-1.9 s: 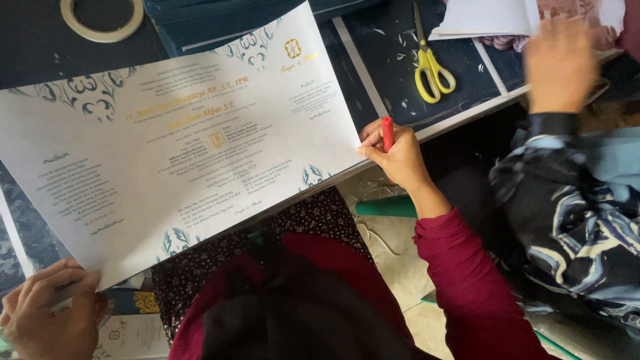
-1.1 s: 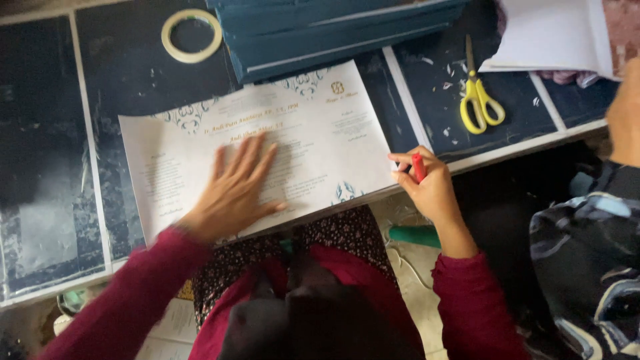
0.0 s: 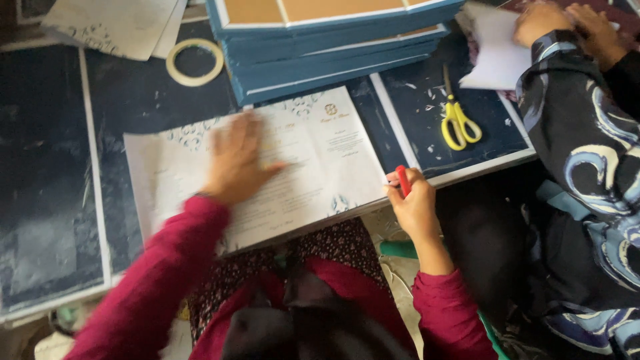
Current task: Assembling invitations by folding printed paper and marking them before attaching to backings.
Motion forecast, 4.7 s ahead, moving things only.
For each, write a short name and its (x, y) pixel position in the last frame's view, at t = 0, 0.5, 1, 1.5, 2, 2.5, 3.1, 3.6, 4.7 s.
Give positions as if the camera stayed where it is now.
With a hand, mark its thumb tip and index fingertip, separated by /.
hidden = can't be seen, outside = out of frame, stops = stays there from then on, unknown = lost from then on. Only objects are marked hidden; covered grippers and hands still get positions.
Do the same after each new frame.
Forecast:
printed white invitation with blue cover: (258, 172) (245, 180) (256, 180) (256, 178) (256, 178) (256, 178) (256, 178) (264, 176) (261, 176)
red stick-shaped creasing tool: (404, 183) (382, 182) (448, 218) (365, 264) (330, 172) (323, 145) (353, 253) (324, 163) (261, 305)
left hand: (287, 162)/(259, 119) (221, 212)/(182, 172) (299, 198)/(277, 155) (329, 220)/(300, 162) (329, 220)/(296, 162) (332, 222)/(295, 162) (297, 196)/(295, 168) (165, 242)/(142, 225) (156, 231)/(145, 236)
right hand: (387, 186)/(390, 177) (356, 171)/(360, 169) (429, 179)/(439, 180) (338, 225)/(335, 203) (305, 134)/(305, 123) (301, 110)/(299, 100) (337, 218)/(334, 199) (305, 132)/(300, 117) (240, 261)/(235, 242)

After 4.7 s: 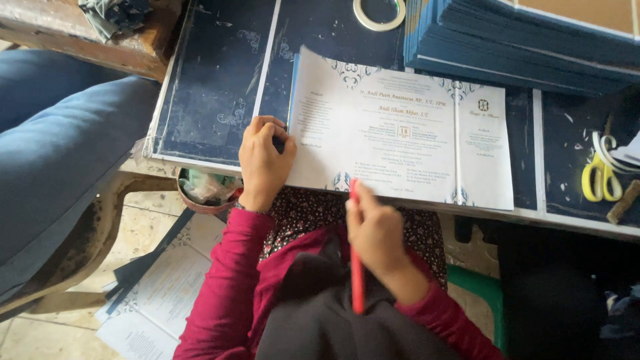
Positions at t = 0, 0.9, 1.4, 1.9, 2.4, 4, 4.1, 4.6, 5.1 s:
printed white invitation with blue cover: (400, 136) (392, 129) (396, 132) (399, 140) (384, 140) (365, 145) (375, 143) (386, 141) (388, 139)
red stick-shaped creasing tool: (356, 247) (349, 232) (348, 198) (344, 136) (471, 177) (543, 214) (539, 183) (530, 207) (506, 126)
left hand: (291, 142)/(283, 142) (291, 140)/(283, 144) (291, 141)/(282, 143) (287, 146)/(279, 146) (280, 140)/(282, 143) (283, 140)/(271, 130) (283, 138)/(275, 130) (291, 138)/(284, 133) (288, 139)/(283, 137)
right hand: (353, 202)/(355, 183) (342, 182)/(345, 167) (344, 150)/(346, 144) (341, 98)/(343, 82) (484, 140)/(486, 127) (508, 190)/(492, 183) (509, 161)/(494, 152) (494, 188)/(491, 181) (477, 113)/(469, 101)

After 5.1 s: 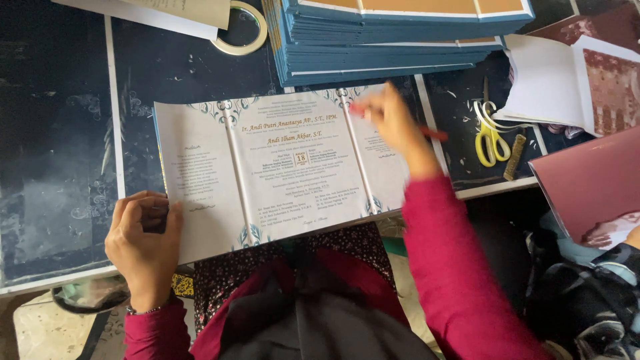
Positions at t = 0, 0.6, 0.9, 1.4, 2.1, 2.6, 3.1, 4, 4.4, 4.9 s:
red stick-shaped creasing tool: (399, 122) (373, 112) (379, 218) (343, 160) (308, 200) (283, 124) (276, 117) (244, 195) (225, 110) (235, 150)
left hand: (175, 207)/(166, 208) (179, 205)/(166, 211) (182, 205)/(168, 213) (177, 204)/(167, 211) (178, 205)/(166, 214) (171, 205)/(164, 214) (175, 205)/(164, 214) (167, 227)/(155, 217) (164, 239)/(151, 227) (210, 262)/(175, 232)
right hand: (370, 115)/(359, 105) (338, 102)/(330, 95) (346, 215)/(336, 207) (311, 152)/(309, 151) (273, 196)/(271, 200) (250, 121)/(239, 107) (239, 120)/(234, 118) (192, 198)/(207, 193) (186, 118)/(177, 119) (188, 156)/(189, 157)

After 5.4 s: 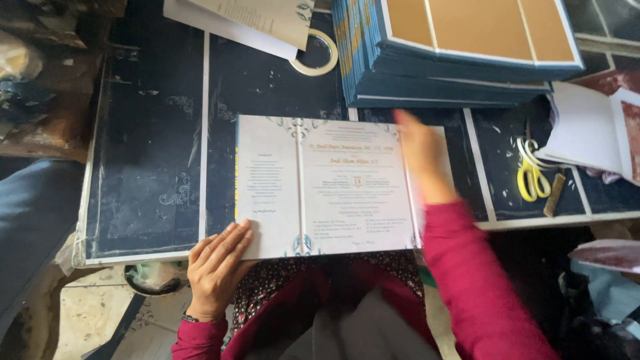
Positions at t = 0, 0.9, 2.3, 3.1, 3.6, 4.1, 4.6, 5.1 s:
red stick-shaped creasing tool: (415, 155) (445, 164) hidden (406, 256) (436, 247) (464, 246) (491, 191) (482, 230)
left hand: (255, 260)/(252, 234) (271, 250)/(263, 232) (267, 183)/(256, 146) (285, 182)/(256, 137) (284, 184)/(253, 139) stops
right hand: (400, 126)/(391, 121) (439, 133)/(437, 123) (268, 249)/(248, 227) (392, 238)/(389, 216) (423, 230)/(421, 208) (452, 230)/(456, 208) (463, 174)/(455, 161) (448, 218)/(433, 206)

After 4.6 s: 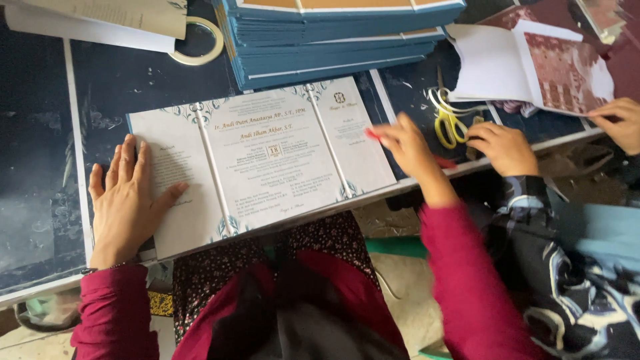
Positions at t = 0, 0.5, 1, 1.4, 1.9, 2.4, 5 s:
printed white invitation with blue cover: (265, 162) (265, 162) (263, 161) (268, 155) (244, 164) (221, 194) (140, 359)
red stick-shaped creasing tool: (410, 149) (403, 189) (347, 106) (380, 168) (345, 173) (304, 180) hidden
left hand: (183, 185)/(146, 144) (181, 187)/(142, 147) (144, 169)/(123, 149) (153, 170)/(135, 150) (109, 181)/(100, 176) (83, 260)/(42, 245) outside
right hand: (382, 138)/(371, 127) (371, 184)/(353, 176) (313, 93)/(303, 87) (362, 159)/(336, 150) (377, 117)/(383, 121) (286, 170)/(256, 163) unknown

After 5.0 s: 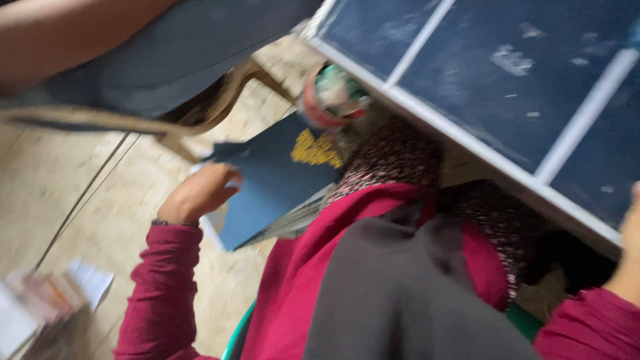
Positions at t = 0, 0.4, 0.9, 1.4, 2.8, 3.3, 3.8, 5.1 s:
red stick-shaped creasing tool: hidden outside outside outside outside outside outside (601, 99)
brown cardboard backing with blue border: outside outside outside outside (577, 140) (577, 132) stops
left hand: (235, 191)/(238, 190) (612, 76)/(623, 58) outside outside (508, 211)/(561, 142) (521, 205)/(565, 139) (513, 204)/(569, 135) (475, 177)/(514, 116)

